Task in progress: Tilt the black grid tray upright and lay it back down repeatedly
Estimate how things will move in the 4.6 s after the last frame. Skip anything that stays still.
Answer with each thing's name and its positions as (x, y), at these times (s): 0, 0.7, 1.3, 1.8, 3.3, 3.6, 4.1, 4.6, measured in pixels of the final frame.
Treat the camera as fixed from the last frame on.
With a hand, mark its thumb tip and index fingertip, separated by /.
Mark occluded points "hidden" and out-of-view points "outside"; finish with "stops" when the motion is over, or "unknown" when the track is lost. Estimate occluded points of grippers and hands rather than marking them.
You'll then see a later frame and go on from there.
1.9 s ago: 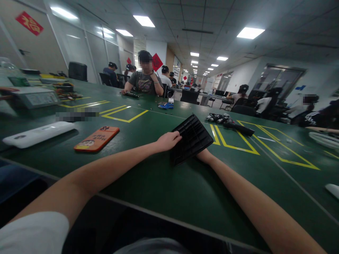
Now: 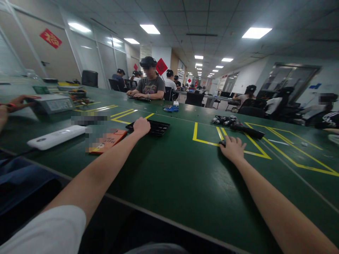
black grid tray: (149, 127) (149, 127) (149, 127) (148, 128) (201, 148) stops
small black plastic bracket: (224, 144) (233, 148) (226, 145) (225, 145) hidden hidden hidden hidden
left hand: (150, 123)/(147, 123) (191, 157)/(194, 157) (190, 152)/(187, 150) (153, 123)/(157, 122) (190, 151)/(188, 145) (179, 143)/(180, 141) (185, 143)/(183, 145) (187, 145)/(185, 148)
right hand: (218, 142)/(222, 137) (206, 145)/(204, 137) (224, 148)/(225, 142) (224, 148)/(225, 143) (196, 153)/(193, 143) (195, 154)/(191, 141) (196, 154)/(191, 142) (195, 154)/(190, 144)

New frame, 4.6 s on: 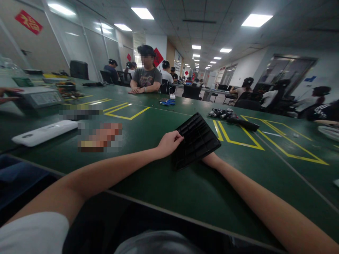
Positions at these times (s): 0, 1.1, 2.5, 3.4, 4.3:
black grid tray: (195, 141) (196, 141) (142, 122) (142, 122) (153, 122)
small black plastic bracket: hidden hidden (232, 142) (229, 141) (222, 140)
left hand: (183, 138)/(181, 141) (184, 142)/(181, 138) (179, 145)/(184, 145) (175, 141)/(173, 142) (154, 124)/(147, 126)
right hand: (190, 147)/(186, 137) (192, 148)/(187, 135) (187, 152)/(184, 143) (229, 143)/(232, 139) (219, 142)/(221, 138)

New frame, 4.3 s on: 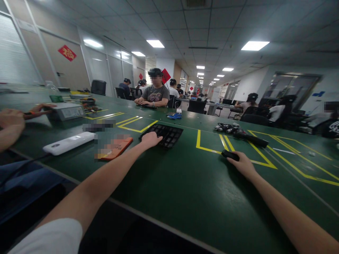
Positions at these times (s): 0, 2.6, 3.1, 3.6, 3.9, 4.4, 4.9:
black grid tray: (163, 135) (206, 160) stops
left hand: (163, 137)/(157, 138) (188, 161)/(191, 161) (189, 158)/(191, 159) (190, 161)/(193, 161) (192, 155)/(188, 159) (188, 158)/(189, 157) (195, 163)/(191, 156)
right hand: (228, 157)/(229, 153) (204, 165)/(200, 151) (203, 166)/(198, 151) stops

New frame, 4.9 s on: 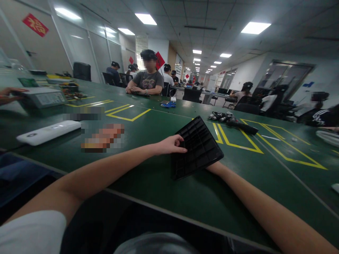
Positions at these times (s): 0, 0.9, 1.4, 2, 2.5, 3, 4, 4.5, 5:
black grid tray: (197, 147) (146, 125) (146, 124) (146, 124) (146, 124) (147, 125) (199, 149) stops
left hand: (186, 151)/(183, 143) (149, 125)/(142, 125) (178, 148)/(186, 145) (181, 144)/(180, 142) (176, 131)/(173, 134) (151, 120)/(145, 122) (187, 150)/(184, 145) (177, 132)/(175, 133) (170, 129)/(169, 129)
right hand: (193, 155)/(189, 140) (228, 145)/(232, 145) (186, 156)/(188, 144) (229, 143)/(233, 137) (229, 146)/(232, 142) (229, 146)/(231, 142) (196, 153)/(192, 143) (195, 159)/(190, 143) (196, 158)/(190, 143)

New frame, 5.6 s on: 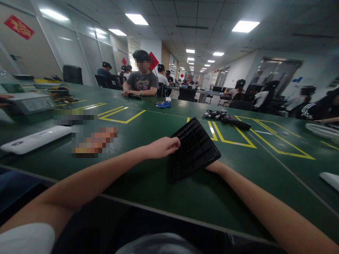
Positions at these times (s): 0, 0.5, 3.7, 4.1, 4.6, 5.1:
black grid tray: (194, 150) (193, 150) (188, 142) (143, 127) stops
left hand: (177, 149)/(178, 150) (177, 150)/(179, 150) (177, 146)/(173, 139) (145, 129)/(136, 129) (167, 142)/(177, 138) (191, 174)/(196, 171)
right hand: (190, 156)/(183, 144) (190, 157)/(183, 144) (194, 152)/(190, 143) (221, 144)/(221, 138) (186, 153)/(187, 142) (217, 139)/(220, 132)

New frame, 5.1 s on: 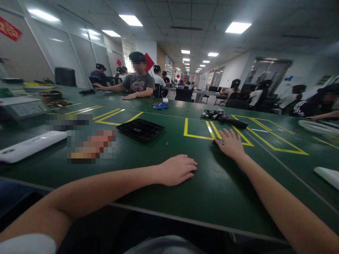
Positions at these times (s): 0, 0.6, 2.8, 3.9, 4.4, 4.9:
black grid tray: (141, 130) (141, 130) (190, 152) stops
left hand: (192, 176)/(197, 172) (171, 146)/(169, 147) (176, 143)/(176, 141) (179, 145)/(176, 148) (177, 149)/(178, 153) (178, 147)/(176, 150)
right hand: (216, 139)/(218, 132) (218, 141)/(221, 139) unknown

